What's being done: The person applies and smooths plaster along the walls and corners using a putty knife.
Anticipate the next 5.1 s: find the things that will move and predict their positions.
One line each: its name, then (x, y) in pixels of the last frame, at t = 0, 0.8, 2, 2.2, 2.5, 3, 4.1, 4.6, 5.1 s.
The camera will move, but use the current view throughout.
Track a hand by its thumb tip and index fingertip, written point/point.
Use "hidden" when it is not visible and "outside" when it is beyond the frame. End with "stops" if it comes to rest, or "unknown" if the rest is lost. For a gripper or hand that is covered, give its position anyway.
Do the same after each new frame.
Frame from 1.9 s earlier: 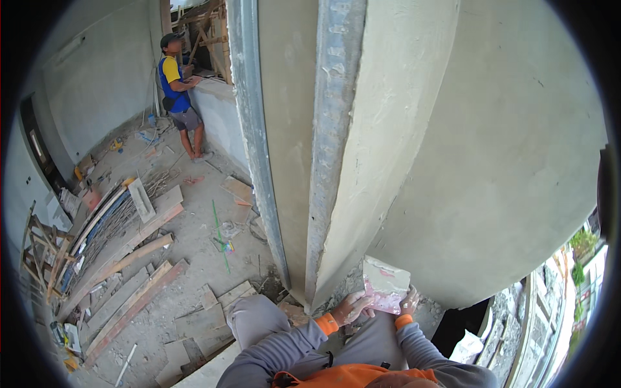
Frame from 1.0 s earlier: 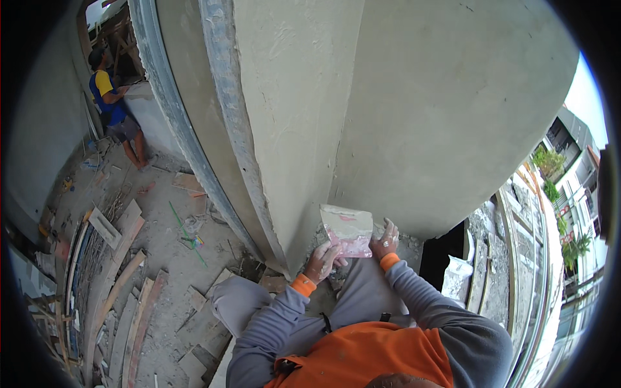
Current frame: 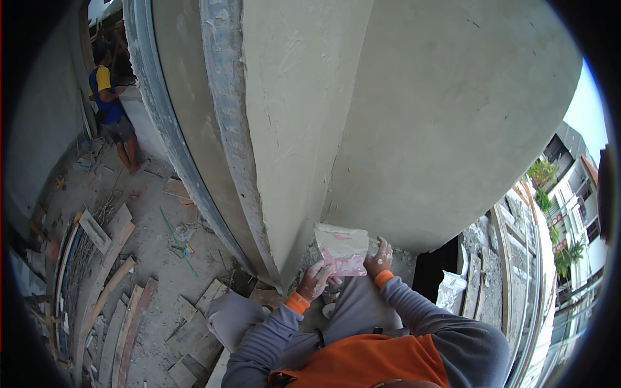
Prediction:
pink plaster-covered putty scraper: (343, 249) (346, 248) (349, 250) (348, 248) (354, 246) (355, 241) (342, 249) (347, 245) (352, 248)
right hand: (370, 254)/(381, 238) (369, 255)/(380, 239) (373, 255)/(381, 239) (373, 253)/(380, 237) (379, 250)/(380, 236) (377, 241)/(381, 232) (371, 251)/(384, 237) (362, 283)/(363, 276) (352, 265)/(337, 270)

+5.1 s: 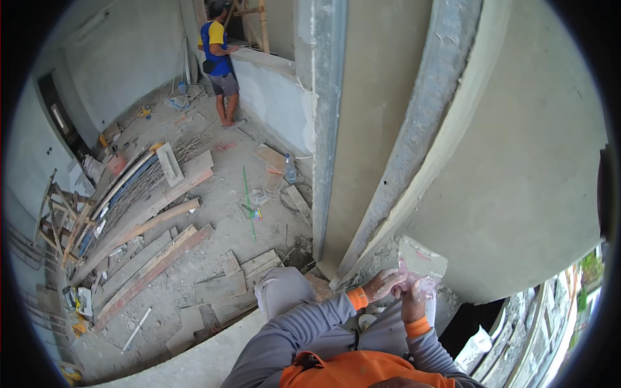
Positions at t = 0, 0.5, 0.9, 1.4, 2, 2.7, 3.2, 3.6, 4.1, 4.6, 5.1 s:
pink plaster-covered putty scraper: (421, 267) (430, 258) (433, 227) (438, 202) (428, 223) (435, 206) (454, 182) (500, 175) (420, 269) (416, 273) (410, 270)
left hand: (402, 276)/(405, 280) (399, 306)/(399, 295) (392, 306)/(394, 293) (395, 303)/(397, 291) (394, 306)/(397, 294) (395, 308)/(397, 296) (397, 312)/(402, 298) (399, 308)/(403, 293) (401, 283)/(402, 284) stops
right hand: (416, 282)/(400, 282) (434, 266)/(430, 260) (435, 226)/(430, 224) (444, 195)/(442, 193) (426, 221)/(425, 217) (432, 200)/(432, 198) (451, 176)/(451, 173) (493, 184)/(494, 180) (416, 284)/(419, 272) (411, 289)/(409, 284) (412, 300)/(436, 284)

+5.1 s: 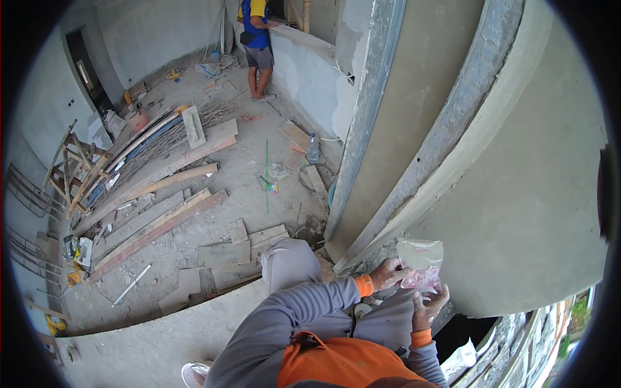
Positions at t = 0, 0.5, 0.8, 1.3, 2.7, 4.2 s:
pink plaster-covered putty scraper: (420, 263) (422, 257) (442, 234) (443, 218) (428, 217) (500, 172)
left hand: (412, 273)/(410, 273) (421, 275)/(420, 273) (395, 300)/(404, 280) (339, 291)/(341, 276) (352, 296)/(356, 284) (373, 305)/(381, 292)
right hand: (417, 293)/(442, 282) (427, 283)/(431, 272) (443, 250)/(445, 249) (447, 229)/(451, 231) (423, 226)/(426, 219) (506, 195)/(506, 187)

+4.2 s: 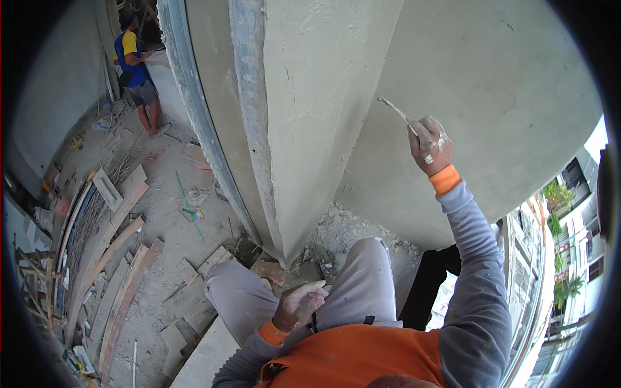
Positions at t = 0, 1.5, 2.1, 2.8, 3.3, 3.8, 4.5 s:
pink plaster-covered putty scraper: (398, 112) (396, 110) (374, 160) (367, 180) (358, 192) (364, 198) (384, 186)
left hand: (318, 298)/(320, 281) (353, 287)/(353, 272) (349, 289)/(349, 273) (348, 287)/(351, 269) (349, 282)/(351, 263) (349, 284)/(351, 265) (345, 283)/(348, 265)
right hand: (414, 131)/(411, 124) (380, 121)/(382, 101) (355, 169)/(359, 153) (345, 186)/(353, 172) (341, 199)/(346, 185) (354, 205)/(357, 193) (373, 193)/(378, 176)

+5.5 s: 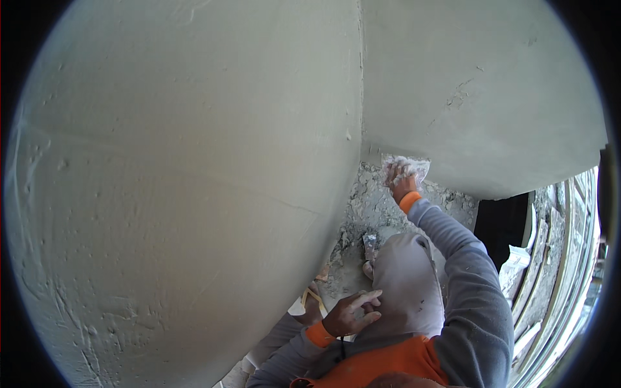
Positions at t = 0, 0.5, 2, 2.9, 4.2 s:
pink plaster-covered putty scraper: (406, 170) (460, 86) (417, 228) (536, 35) hidden
left hand: (376, 315)/(379, 292) (375, 318)/(378, 296) (379, 306)/(379, 285) (381, 298)/(380, 278) (386, 284)/(385, 263)
right hand: (394, 181)/(395, 161) (446, 107)/(449, 78) (434, 235)/(424, 216) (548, 108)/(552, 55) unknown

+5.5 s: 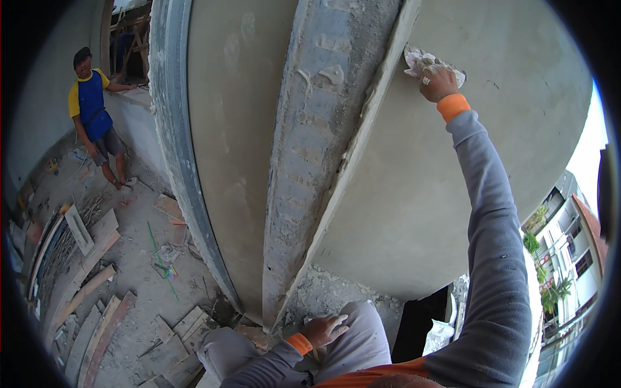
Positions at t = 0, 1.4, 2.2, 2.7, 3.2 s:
pink plaster-covered putty scraper: (430, 66) (452, 53) (408, 129) (390, 185) (494, 62)
right hand: (424, 82)/(422, 71) (457, 73)/(449, 53) (399, 142)/(399, 136) (387, 194)/(384, 185) (489, 78)/(488, 59)

